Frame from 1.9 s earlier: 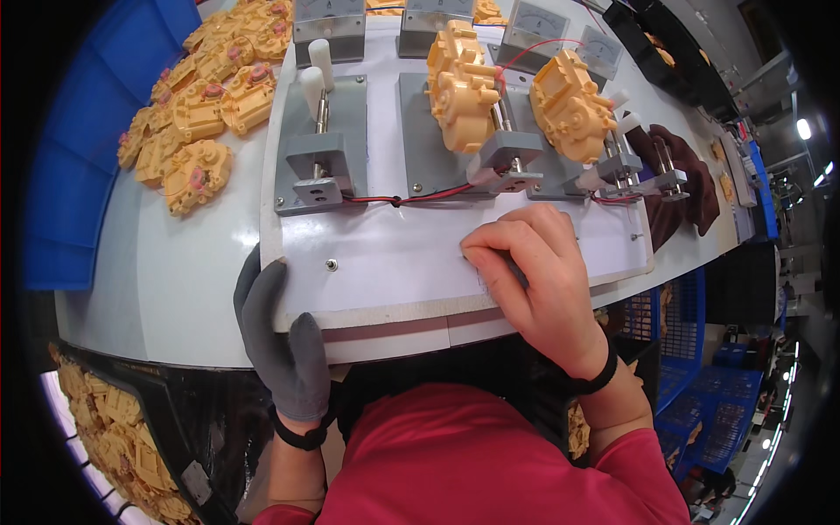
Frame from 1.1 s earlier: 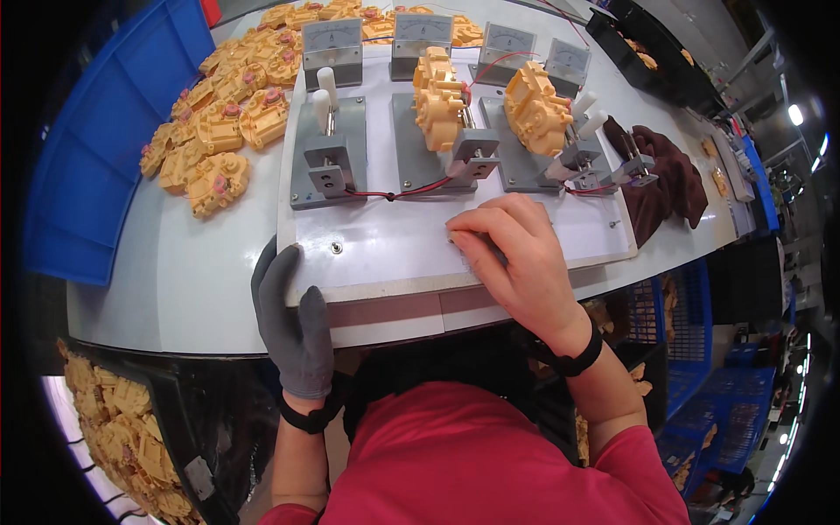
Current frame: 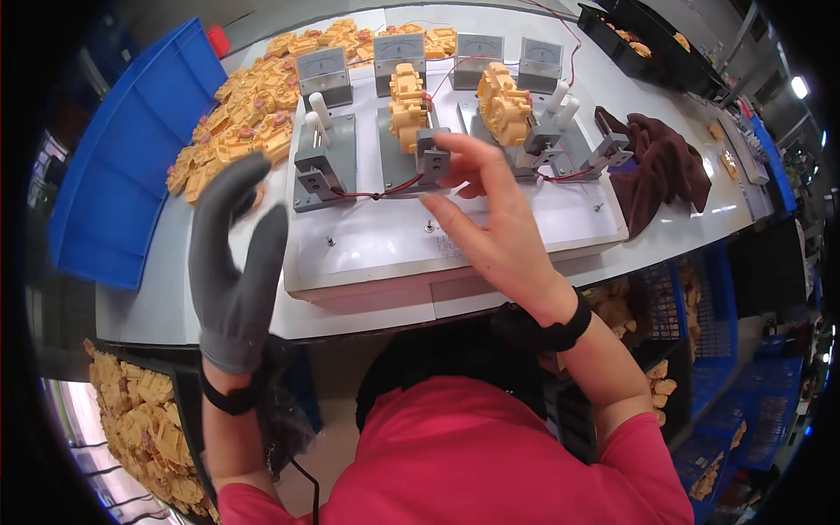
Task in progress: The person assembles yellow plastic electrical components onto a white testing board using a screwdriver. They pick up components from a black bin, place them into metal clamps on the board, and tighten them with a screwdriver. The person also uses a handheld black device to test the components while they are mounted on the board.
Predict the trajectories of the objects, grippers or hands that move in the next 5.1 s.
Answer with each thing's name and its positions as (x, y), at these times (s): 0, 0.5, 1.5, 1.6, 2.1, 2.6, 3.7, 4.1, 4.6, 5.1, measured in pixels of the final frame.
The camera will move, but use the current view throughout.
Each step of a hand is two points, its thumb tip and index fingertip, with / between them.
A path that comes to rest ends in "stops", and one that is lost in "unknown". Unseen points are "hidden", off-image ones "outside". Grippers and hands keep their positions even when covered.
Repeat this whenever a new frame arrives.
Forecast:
left hand: (285, 213)/(267, 162) (436, 107)/(413, 81) (446, 93)/(419, 74) (439, 77)/(411, 60) (406, 77)/(387, 57) (385, 71)/(383, 58) (379, 83)/(375, 69) (413, 93)/(400, 69) (397, 91)/(393, 71) (368, 87)/(370, 68)
right hand: (432, 206)/(440, 142) (422, 214)/(429, 173) (445, 219)/(454, 181) (448, 238)/(454, 225) (432, 228)/(441, 216) (430, 226)/(440, 220) (430, 232)/(439, 227) stops

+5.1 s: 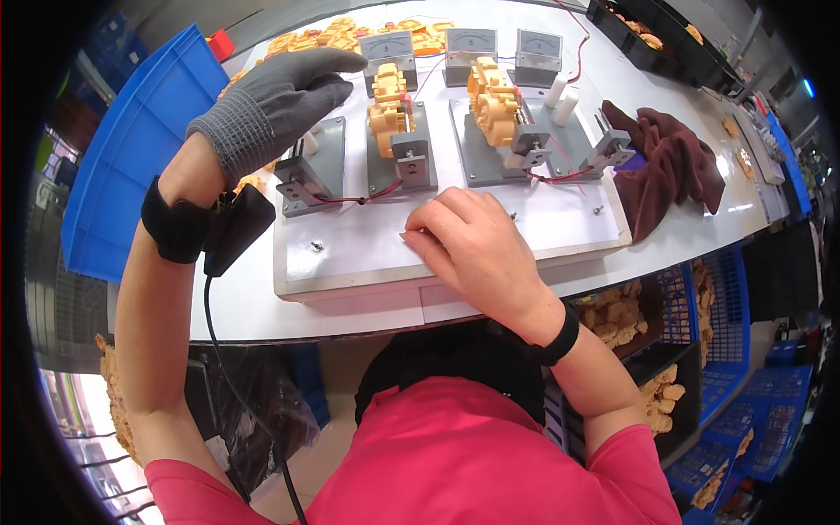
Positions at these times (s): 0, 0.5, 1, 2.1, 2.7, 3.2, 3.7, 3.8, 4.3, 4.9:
left hand: (347, 91)/(353, 70) (355, 113)/(378, 84) (393, 111)/(389, 89) (255, 145)/(248, 99) (247, 279)/(239, 260) (247, 280)/(241, 260) (245, 286)/(234, 266) (249, 288)/(238, 269) (253, 281)/(242, 253) (369, 164)/(403, 103)
right hand: (415, 238)/(425, 231) (415, 238)/(424, 232) (417, 238)/(427, 231) (420, 244)/(427, 228) (400, 240)/(416, 238) (397, 235)/(414, 234) (396, 239)/(412, 235) (404, 241)/(415, 236) (422, 236)/(425, 230) (422, 234)/(428, 228)

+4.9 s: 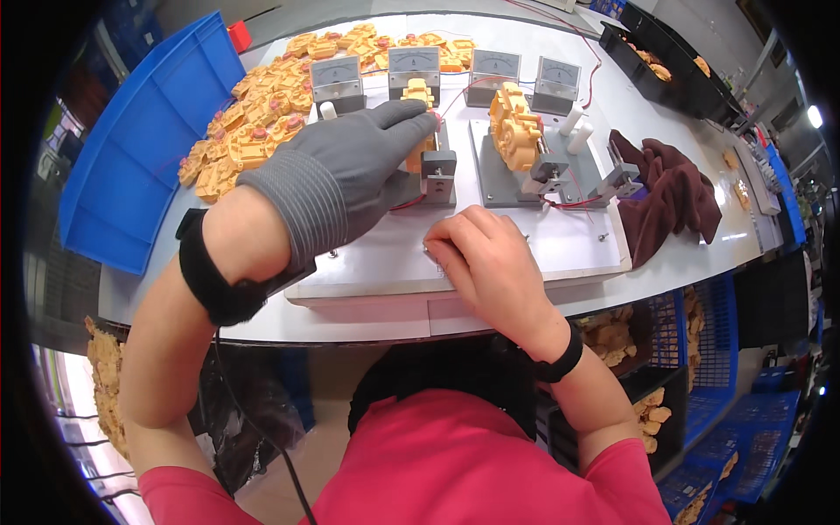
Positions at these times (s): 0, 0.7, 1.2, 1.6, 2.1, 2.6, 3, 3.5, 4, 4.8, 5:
left hand: (396, 174)/(434, 119) (273, 278)/(256, 243) (281, 275)/(265, 244) (283, 282)/(269, 249) (279, 279)/(264, 246) stops
right hand: (438, 247)/(444, 241) (428, 120)/(442, 101) (417, 143)/(429, 130) (495, 249)/(494, 234) (495, 226)/(490, 214) (449, 251)/(453, 242) (451, 258)/(453, 249) (448, 107)/(444, 92) (433, 121)/(435, 108) (413, 148)/(429, 134) (408, 149)/(425, 136)

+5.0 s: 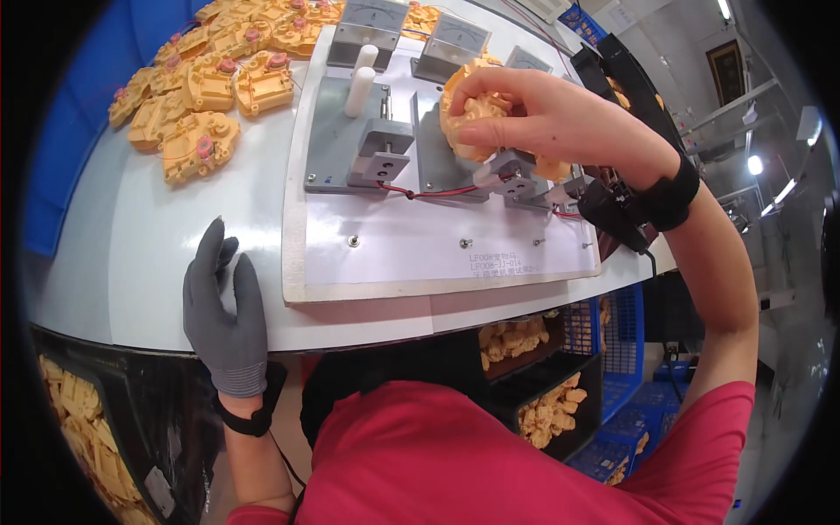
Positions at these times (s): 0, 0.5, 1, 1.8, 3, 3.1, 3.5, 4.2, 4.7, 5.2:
left hand: (236, 268)/(216, 222) (237, 267)/(217, 220) (236, 269)/(217, 223) (228, 268)/(210, 228) (227, 282)/(189, 231) (210, 269)/(190, 227) (207, 273)/(185, 235) (239, 273)/(205, 233) stops
right hand: (467, 134)/(465, 121) (553, 122)/(538, 101) (474, 244)/(475, 232) (505, 274)/(502, 263) (460, 266)/(466, 256) (460, 268)/(466, 257) (467, 268)/(469, 256) (465, 266)/(468, 248) (456, 257)/(467, 243) (459, 249)/(468, 243)

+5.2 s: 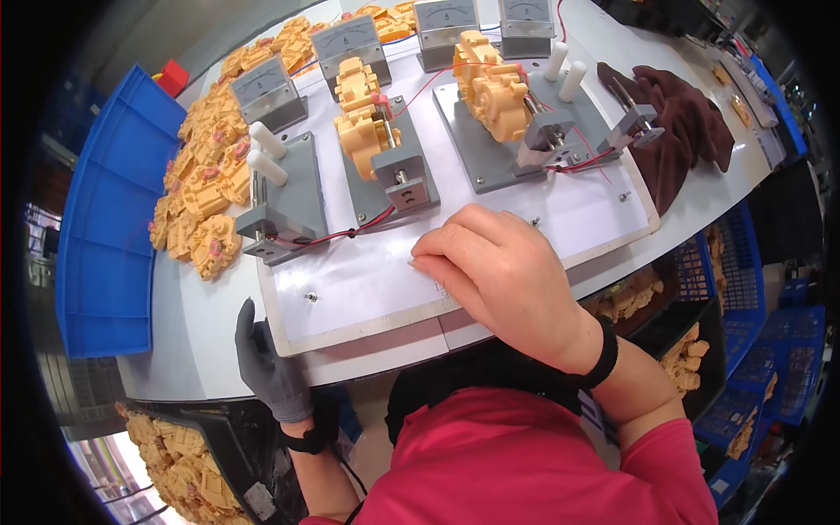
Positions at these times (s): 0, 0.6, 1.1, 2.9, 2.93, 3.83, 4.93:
yellow plastic gearbox: (364, 119) (364, 119) (345, 107) hidden hidden hidden hidden
left hand: (279, 328)/(247, 304) (248, 311)/(197, 239) (354, 181)/(374, 144) (251, 349)/(235, 326) (252, 349)/(237, 326) (269, 347)/(258, 321) (282, 334)/(267, 311)
right hand: (430, 265)/(434, 256) (441, 231)/(439, 163) (396, 271)/(385, 212) (604, 273)/(598, 253) (586, 264)/(580, 242) (554, 229)/(549, 212) (586, 210)/(577, 199)

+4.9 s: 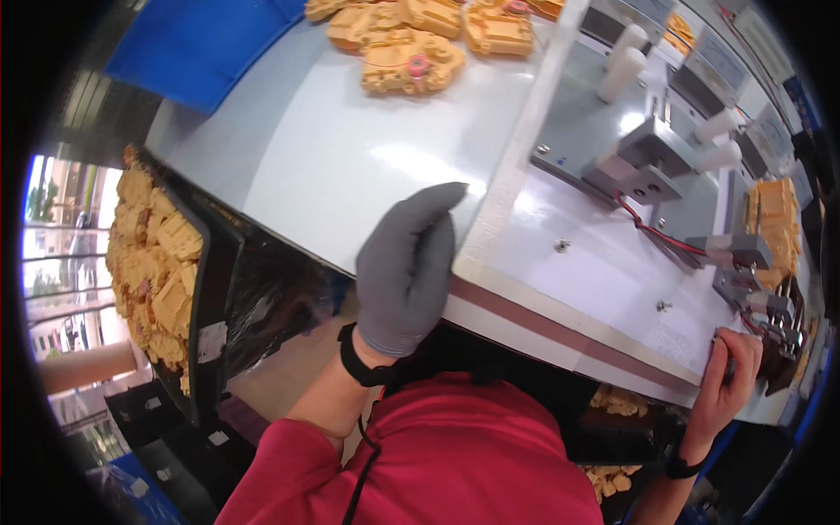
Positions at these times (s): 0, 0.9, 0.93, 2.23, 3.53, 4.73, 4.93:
left hand: (431, 224)/(443, 187) (392, 210)/(396, 171) (392, 211)/(395, 172) (383, 214)/(386, 172) (386, 213)/(394, 173) (388, 211)/(392, 171) (387, 208)/(388, 169)
right hand: (719, 345)/(723, 334) (703, 339)/(714, 328) (703, 339)/(714, 328) (696, 340)/(712, 332) (703, 338)/(714, 331) (704, 334)/(716, 327) (697, 333)/(712, 328)

